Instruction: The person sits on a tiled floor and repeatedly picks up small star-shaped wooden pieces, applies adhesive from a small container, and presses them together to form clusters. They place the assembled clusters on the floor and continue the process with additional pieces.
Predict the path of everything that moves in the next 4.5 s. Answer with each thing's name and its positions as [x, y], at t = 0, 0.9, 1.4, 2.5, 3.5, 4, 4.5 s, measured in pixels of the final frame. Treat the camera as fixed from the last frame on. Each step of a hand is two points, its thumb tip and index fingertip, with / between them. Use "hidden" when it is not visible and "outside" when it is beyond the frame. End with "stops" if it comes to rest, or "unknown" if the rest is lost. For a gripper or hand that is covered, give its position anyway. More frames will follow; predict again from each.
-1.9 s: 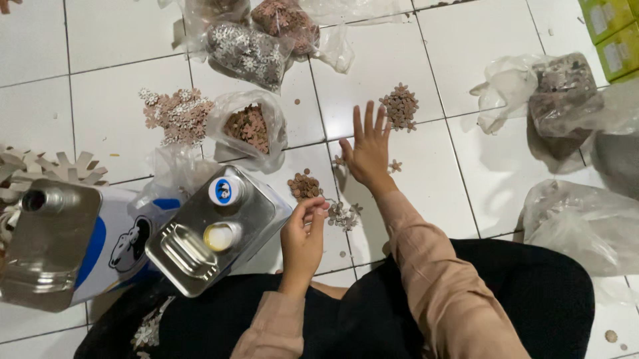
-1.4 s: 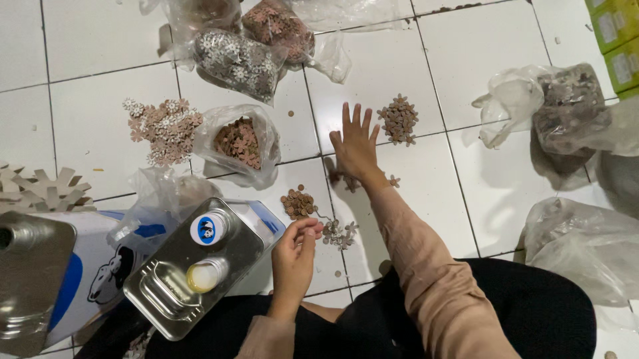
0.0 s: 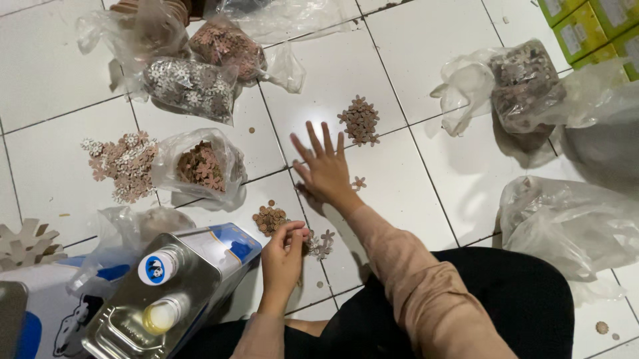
small stack of brown flower pieces: hidden hidden [378, 143] [377, 132] [389, 123] [395, 127] [395, 127]
left hand: [299, 230]/[302, 224] [282, 225]/[286, 219] [284, 227]/[289, 220] [288, 228]/[292, 222] stops
right hand: [294, 166]/[296, 136] [366, 134]/[389, 100] [376, 130]/[393, 103] [374, 127]/[386, 105] [374, 131]/[387, 107] [364, 152]/[368, 118] [348, 153]/[353, 117]

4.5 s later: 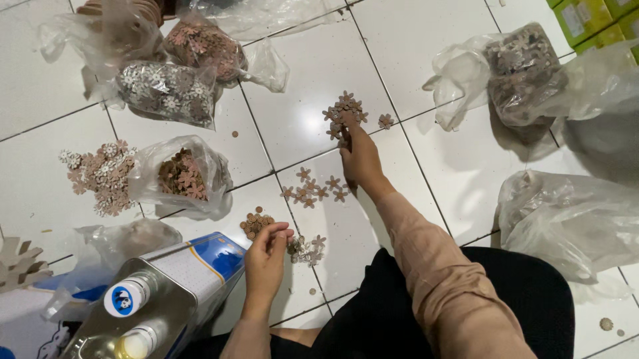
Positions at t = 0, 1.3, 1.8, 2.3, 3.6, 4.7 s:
small stack of brown flower pieces: [385, 122] [385, 122] [385, 122] [385, 122] [370, 123] [392, 127]
right hand: [342, 149]/[344, 112] [351, 148]/[351, 112] [349, 150]/[350, 112] [361, 138]/[364, 107] [373, 126]/[378, 90] [341, 110]/[339, 75]

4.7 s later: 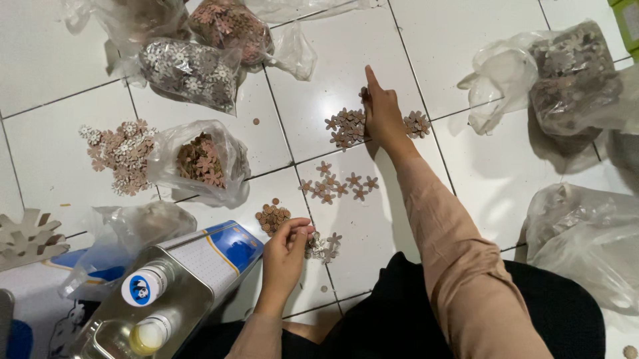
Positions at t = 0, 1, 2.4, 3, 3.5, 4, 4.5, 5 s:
small stack of brown flower pieces: [416, 124] [405, 119] [390, 144] stops
brown flower-shaped piece: hidden [407, 109] [421, 100] stops
right hand: [365, 102]/[366, 65] [403, 106]/[419, 71] [430, 106]/[447, 77] [401, 124]/[408, 98] [418, 116]/[424, 97] [443, 133]/[451, 101] [435, 128]/[450, 91] [379, 138]/[373, 110]

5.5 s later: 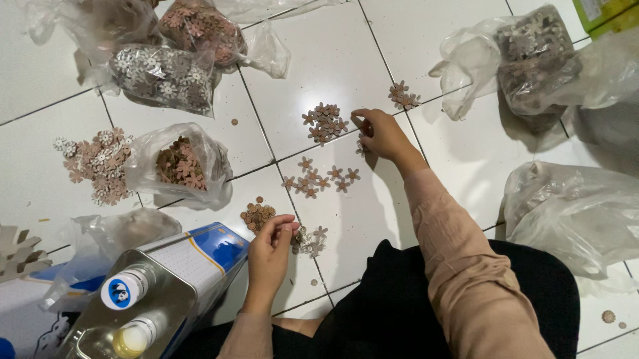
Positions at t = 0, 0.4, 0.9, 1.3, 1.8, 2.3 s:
small stack of brown flower pieces: [363, 135] [365, 134] [404, 99] [399, 95] stops
right hand: [361, 139]/[352, 113] [361, 137]/[351, 112] [404, 103]/[416, 77] [378, 144]/[368, 111] [361, 171]/[346, 129] [396, 97]/[400, 67]

